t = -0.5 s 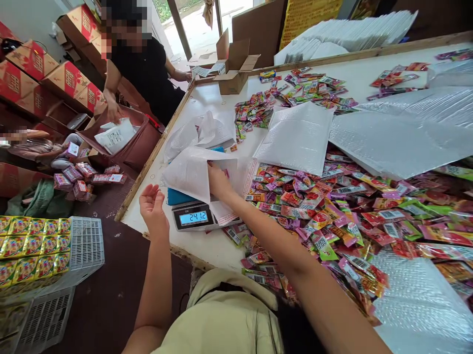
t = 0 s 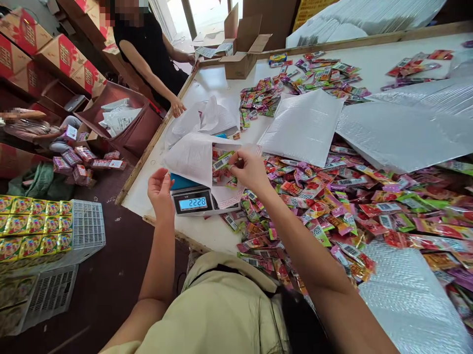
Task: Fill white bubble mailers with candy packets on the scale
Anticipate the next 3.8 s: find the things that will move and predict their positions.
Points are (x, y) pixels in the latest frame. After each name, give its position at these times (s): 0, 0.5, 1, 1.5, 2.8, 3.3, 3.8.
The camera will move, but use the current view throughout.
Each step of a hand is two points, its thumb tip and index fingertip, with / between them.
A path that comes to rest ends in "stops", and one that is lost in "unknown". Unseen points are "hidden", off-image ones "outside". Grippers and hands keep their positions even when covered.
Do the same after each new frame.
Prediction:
long green candy packet: (224, 160) (261, 174) (327, 198) (343, 208) hidden hidden hidden
red and clear candy packet: hidden hidden hidden hidden hidden (331, 210) (306, 183)
left hand: (169, 176)/(163, 172) (164, 180)/(160, 178) (164, 177)/(162, 174) (186, 186)/(182, 171) (186, 189)/(178, 167) (190, 190)/(186, 166) (182, 189)/(173, 168)
right hand: (233, 170)/(230, 168) (274, 181)/(278, 180) (337, 209)/(349, 208) (357, 220)/(366, 217) unknown

